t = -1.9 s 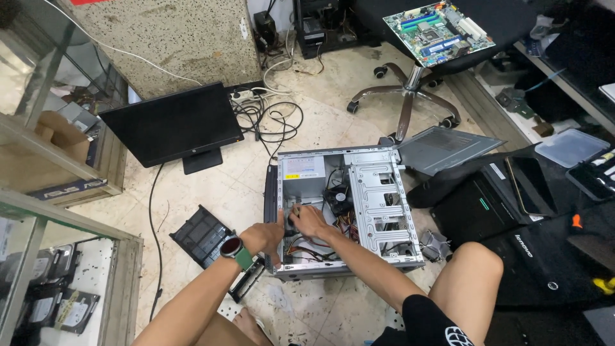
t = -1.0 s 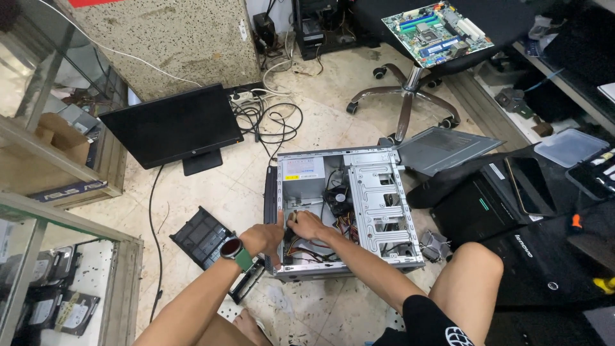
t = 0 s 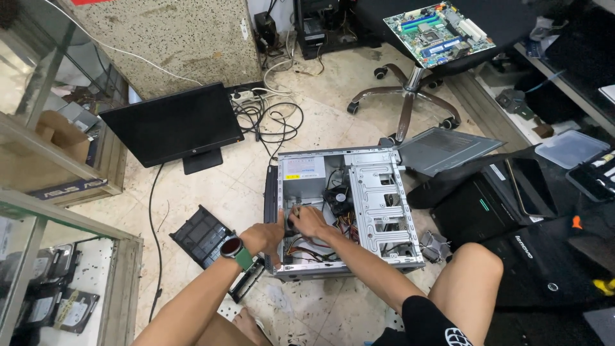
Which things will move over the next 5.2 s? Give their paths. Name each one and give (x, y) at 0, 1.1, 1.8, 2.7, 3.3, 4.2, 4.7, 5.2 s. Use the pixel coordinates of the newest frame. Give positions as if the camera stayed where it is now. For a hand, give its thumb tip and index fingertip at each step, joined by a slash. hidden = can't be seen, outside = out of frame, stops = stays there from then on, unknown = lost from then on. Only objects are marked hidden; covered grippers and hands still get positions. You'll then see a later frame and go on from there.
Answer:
left hand: (279, 271)/(281, 217) (280, 270)/(281, 218) (279, 271)/(280, 218) (278, 271)/(281, 216) (283, 269)/(280, 222) (299, 260)/(280, 216) (291, 222)/(283, 210) (289, 209)/(287, 188)

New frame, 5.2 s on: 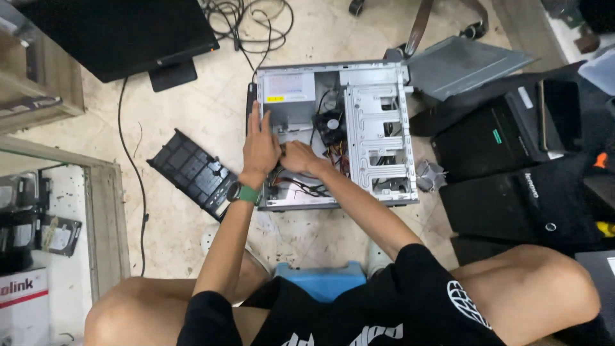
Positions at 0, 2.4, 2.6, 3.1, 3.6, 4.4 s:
wooden-handled paintbrush: (283, 151) (416, 116) (411, 130) (427, 89) (428, 100) (429, 115)
left hand: (272, 137)/(269, 111) (366, 167)/(350, 162) (362, 167)/(350, 166) (390, 131)/(382, 119) (407, 110)/(395, 109) (404, 114)/(392, 115)
right hand: (282, 159)/(287, 166) (409, 112)/(412, 125) (405, 125)/(415, 136) (434, 83)/(435, 99) unknown

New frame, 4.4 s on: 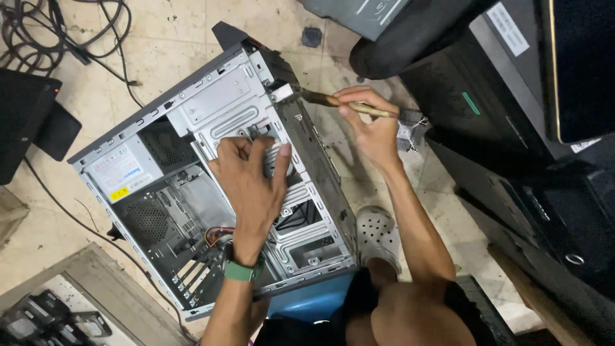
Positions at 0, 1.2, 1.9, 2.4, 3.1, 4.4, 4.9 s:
open silver computer case: (219, 183) (214, 181) (219, 204) (203, 235) stops
wooden-handled paintbrush: (341, 102) (283, 7) (88, 119) (40, 181) (192, 147) (208, 181) (190, 213)
left hand: (287, 148)/(272, 149) (288, 146)/(272, 145) (254, 163)/(248, 145) (123, 170)/(158, 124) (162, 160)/(176, 152) (208, 176)/(203, 158) (186, 183)/(187, 166)
right hand: (331, 106)/(336, 101) outside (106, 129)/(89, 127) (64, 208)/(5, 169) (463, 65)/outside (220, 220)/(231, 201) (179, 286)/(161, 256)

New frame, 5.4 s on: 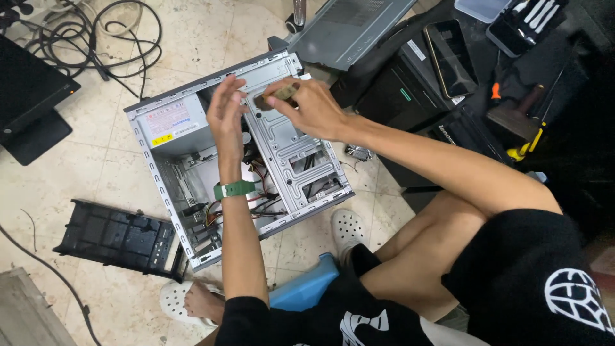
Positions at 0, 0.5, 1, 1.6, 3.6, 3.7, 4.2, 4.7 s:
open silver computer case: (238, 154) (238, 154) (238, 154) (254, 159) (263, 138) (262, 137) (262, 132) (270, 136)
wooden-handled paintbrush: (277, 95) (268, 141) (294, 186) (224, 271) hidden (119, 146) (150, 159) (124, 189)
left hand: (240, 91)/(237, 78) (247, 104)/(250, 96) (149, 219)/(146, 211) (179, 256)/(177, 246) (206, 240)/(221, 237) (205, 240)/(220, 238) (210, 241)/(225, 240) (206, 238)/(220, 237)
right hand: (270, 100)/(265, 97) (261, 153)/(274, 154) (291, 200)/(294, 198) (240, 282)/(231, 277) (129, 142)/(137, 140) (140, 149)/(150, 145) (162, 157)/(167, 155) (135, 183)/(135, 183)

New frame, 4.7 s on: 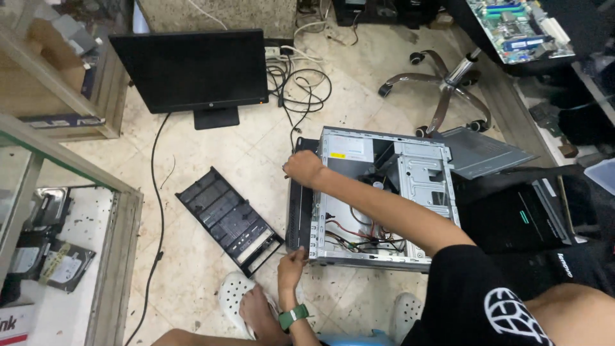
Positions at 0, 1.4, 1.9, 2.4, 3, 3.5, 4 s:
wooden-handled paintbrush: (287, 174) (455, 170) (446, 164) (438, 163) (439, 162) (438, 158) (448, 141)
left hand: (300, 247)/(305, 254) (345, 205)/(333, 191) (346, 210)/(334, 195) (345, 212)/(333, 195) (344, 214)/(331, 195) (338, 216)/(330, 185) (327, 218)/(317, 183)
right hand: (299, 174)/(295, 174) (444, 180)/(457, 168) (437, 173)/(447, 173) (432, 173)/(442, 177) (435, 175)/(449, 162) (439, 174)/(449, 154) (447, 157)/(453, 135)

